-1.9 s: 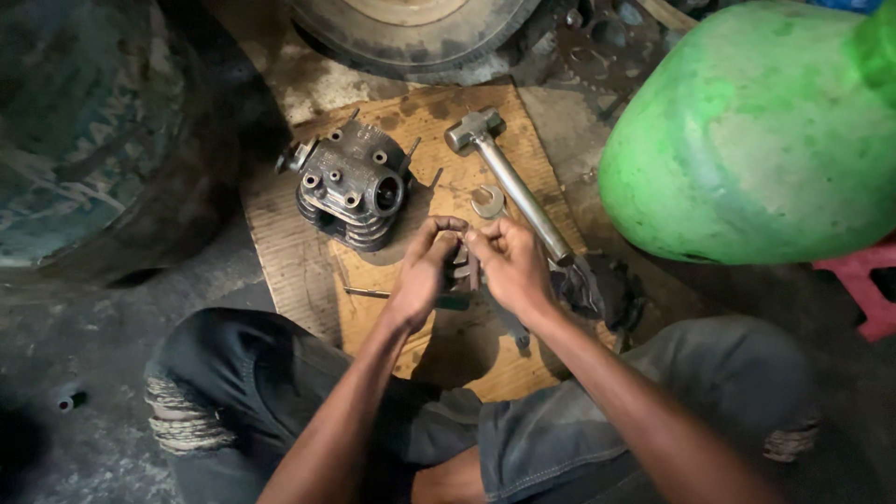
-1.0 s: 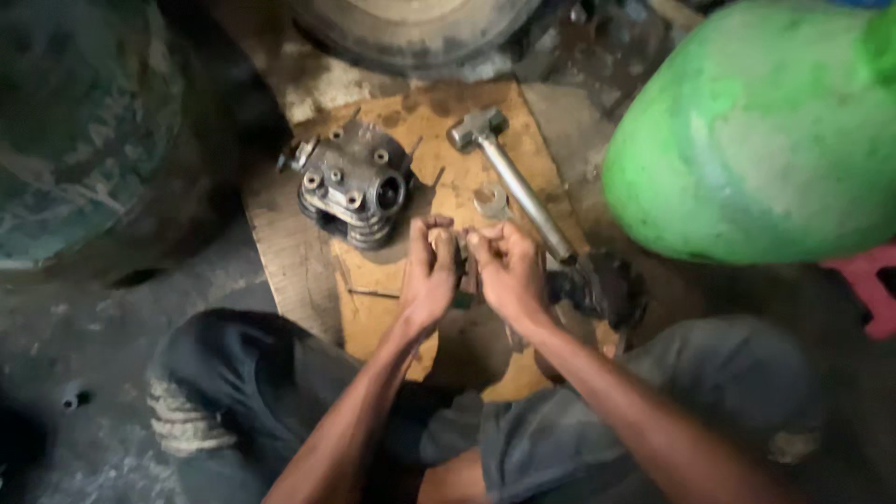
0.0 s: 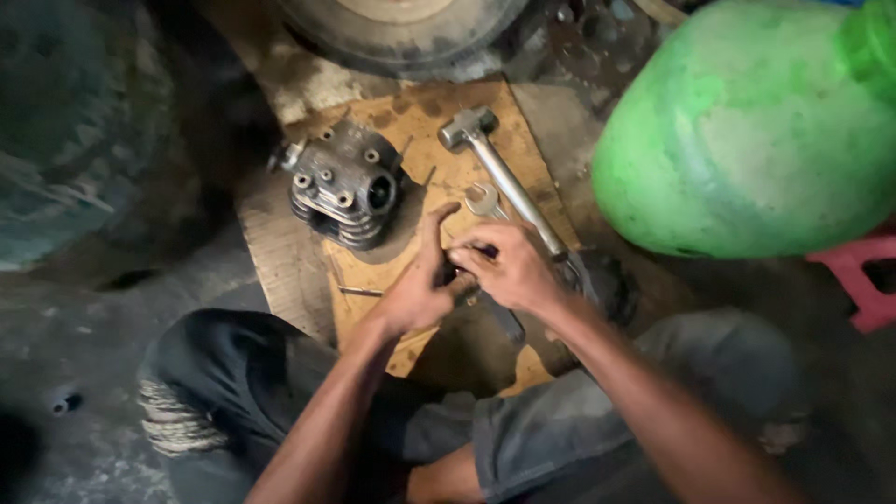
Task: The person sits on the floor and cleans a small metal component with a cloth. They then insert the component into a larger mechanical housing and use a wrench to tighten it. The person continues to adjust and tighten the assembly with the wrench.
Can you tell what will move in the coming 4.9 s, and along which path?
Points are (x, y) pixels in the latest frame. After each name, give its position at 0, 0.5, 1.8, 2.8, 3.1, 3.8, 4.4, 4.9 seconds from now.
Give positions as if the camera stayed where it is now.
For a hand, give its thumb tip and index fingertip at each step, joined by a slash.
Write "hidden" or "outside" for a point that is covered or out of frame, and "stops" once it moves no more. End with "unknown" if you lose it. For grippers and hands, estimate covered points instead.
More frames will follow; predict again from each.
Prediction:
round silver metal cap: (456, 273) hidden (462, 274) (447, 252) (452, 258) (452, 256) (446, 250) (420, 234)
left hand: (479, 273)/(460, 190) (459, 283)/(454, 193) (480, 280)/(461, 210) (451, 247)/(449, 239) (459, 256)/(459, 244) (449, 256)/(450, 240) (450, 244)/(447, 229) (417, 230)/(416, 219)
right hand: (455, 257)/(455, 248) (472, 255)/(458, 261) (499, 249)/(486, 255) (466, 242)/(480, 248) (475, 240)/(478, 249) (472, 237)/(474, 239) (470, 237)/(470, 241) (473, 261)/(473, 262)

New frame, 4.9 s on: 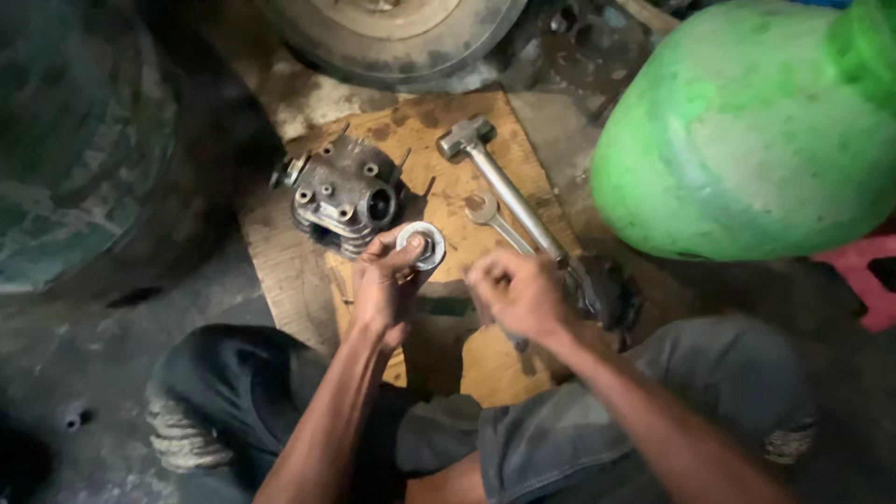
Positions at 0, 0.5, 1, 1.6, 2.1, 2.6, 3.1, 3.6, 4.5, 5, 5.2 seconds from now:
round silver metal cap: (420, 246) (445, 261) (448, 268) (452, 265) (464, 273) (445, 255) (448, 264) (443, 257) (433, 287) (443, 296) (447, 250)
small brown strip of abrasive cloth: hidden hidden (479, 275) (477, 286) (479, 266) (459, 281) (463, 286) hidden hidden hidden hidden
left hand: (417, 242)/(416, 231) (448, 265)/(434, 248) (448, 261)/(446, 246) (452, 260)/(449, 245) (457, 269)/(452, 252) (440, 255)/(435, 242) (447, 257)/(436, 246) (433, 255)/(439, 241) (432, 284)/(423, 248) (385, 251)/(420, 242) (364, 241)/(372, 242)
right hand: (474, 272)/(474, 273) (463, 252)/(465, 259) (474, 243)/(474, 245) (474, 248)/(475, 250) (471, 243)/(474, 244) (472, 239)/(485, 242) (471, 241)/(477, 247) (510, 234)/(517, 230) (427, 315)/(434, 283) (443, 324)/(428, 283) (441, 275)/(442, 221)

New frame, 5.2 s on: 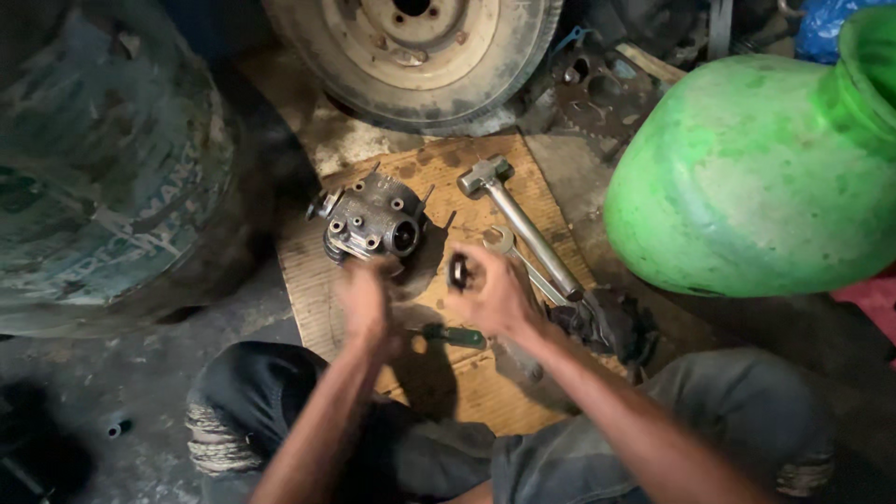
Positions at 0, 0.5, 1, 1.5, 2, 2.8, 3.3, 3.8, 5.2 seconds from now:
round silver metal cap: (461, 272) (415, 238) (419, 234) (413, 236) (488, 270) (491, 271) stops
finned metal cylinder head housing: (374, 225) (379, 223) (382, 226) (381, 227) (445, 277) (451, 271) stops
left hand: (384, 262)/(391, 263) (331, 204)/(312, 212) (333, 204)/(325, 201) (341, 193)/(329, 202) (399, 272)/(394, 279) (405, 235)/(402, 233) (426, 246)/(416, 227) (422, 249)/(405, 231) (404, 256)/(403, 253)
right hand: (454, 294)/(456, 244) (405, 256)/(411, 214) (404, 240)/(429, 212) (405, 237)/(423, 239) (483, 272)/(485, 266) (485, 259)/(518, 289) (498, 256)/(526, 280) (473, 285)/(488, 234) (501, 270)/(518, 269)

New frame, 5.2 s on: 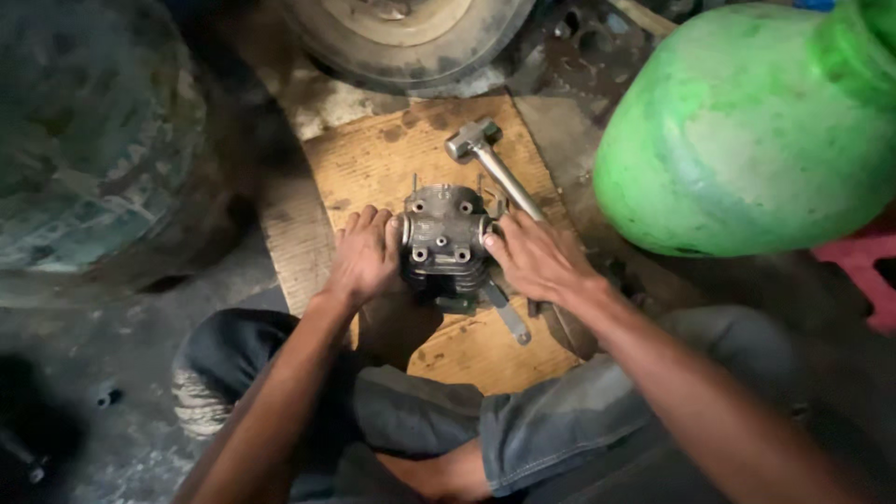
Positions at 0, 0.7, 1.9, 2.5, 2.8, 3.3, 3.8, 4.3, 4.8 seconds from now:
silver open-ended wrench: (530, 239) (530, 239) (530, 239) (530, 239) (530, 239) (537, 245) (565, 218) (540, 178) (526, 171)
left hand: (395, 226)/(394, 224) (397, 228)/(391, 227) (397, 226)/(391, 225) (396, 225)/(394, 221) (398, 223)/(390, 223) (401, 222)/(388, 221) (419, 230)/(385, 211) stops
right hand: (494, 239)/(511, 239) (489, 217)/(500, 236) (494, 218)/(497, 244) (490, 227)/(504, 234) (527, 216)/(529, 220) (531, 264)/(531, 214) (529, 196)/(533, 180) (499, 227)/(502, 193) (518, 222)/(501, 213)

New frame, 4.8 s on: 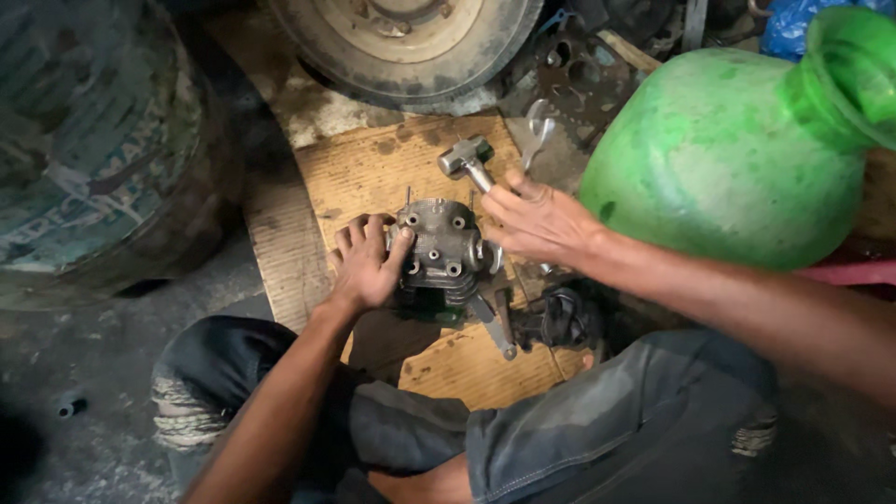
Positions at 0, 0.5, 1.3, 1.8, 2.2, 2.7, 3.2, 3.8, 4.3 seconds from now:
round silver metal cap: (480, 252) (479, 250) (476, 247) (474, 247) (470, 245) (381, 183) stops
finned metal cylinder head housing: (438, 251) (437, 250) (436, 247) (435, 248) (431, 247) (423, 249) (426, 229) (433, 246) (427, 241)
silver open-ended wrench: (518, 185) (465, 192) (468, 169) (487, 170) (490, 172) (509, 206) (518, 213) (545, 223) (510, 248)
left hand: (409, 238)/(388, 221) (410, 237)/(390, 223) (405, 236)/(388, 223) (405, 233)/(388, 221) (402, 231)/(388, 227) (401, 243)/(362, 226) (422, 241)/(368, 245) (446, 305)/(403, 296) (380, 290)/(375, 197)
right hand: (506, 232)/(490, 222) (490, 219)/(500, 226) (493, 226)/(498, 212) (496, 226)/(481, 207) (491, 229)/(474, 201) (479, 212)/(500, 201) (472, 222)/(475, 183) (501, 228)/(505, 206) (466, 284)/(480, 206)

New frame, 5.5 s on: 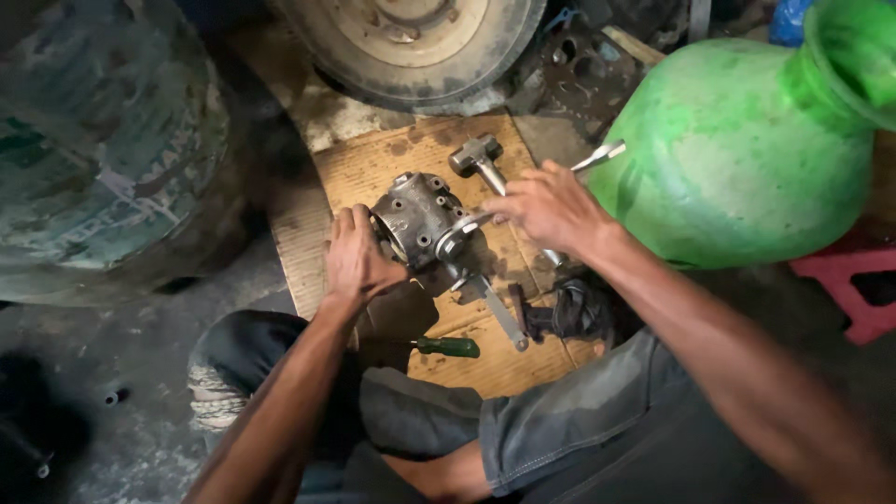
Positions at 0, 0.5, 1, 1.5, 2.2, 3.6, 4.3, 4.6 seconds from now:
silver open-ended wrench: (529, 196) (512, 192) (515, 204) (513, 204) (507, 196) (507, 233) (515, 174) (502, 178)
left hand: (388, 261)/(364, 221) (390, 268)/(359, 215) (394, 268)/(362, 212) (396, 266)/(362, 213) (388, 265)/(358, 212) (408, 268)/(366, 163) (447, 270)/(394, 170) (451, 271)/(392, 169)
right hand: (507, 225)/(490, 213) (494, 225)/(481, 223) (495, 231)/(479, 229) (492, 226)/(490, 223) (479, 226)/(465, 221) (506, 244)/(516, 227) (507, 194)/(500, 192) (492, 187)/(493, 177)

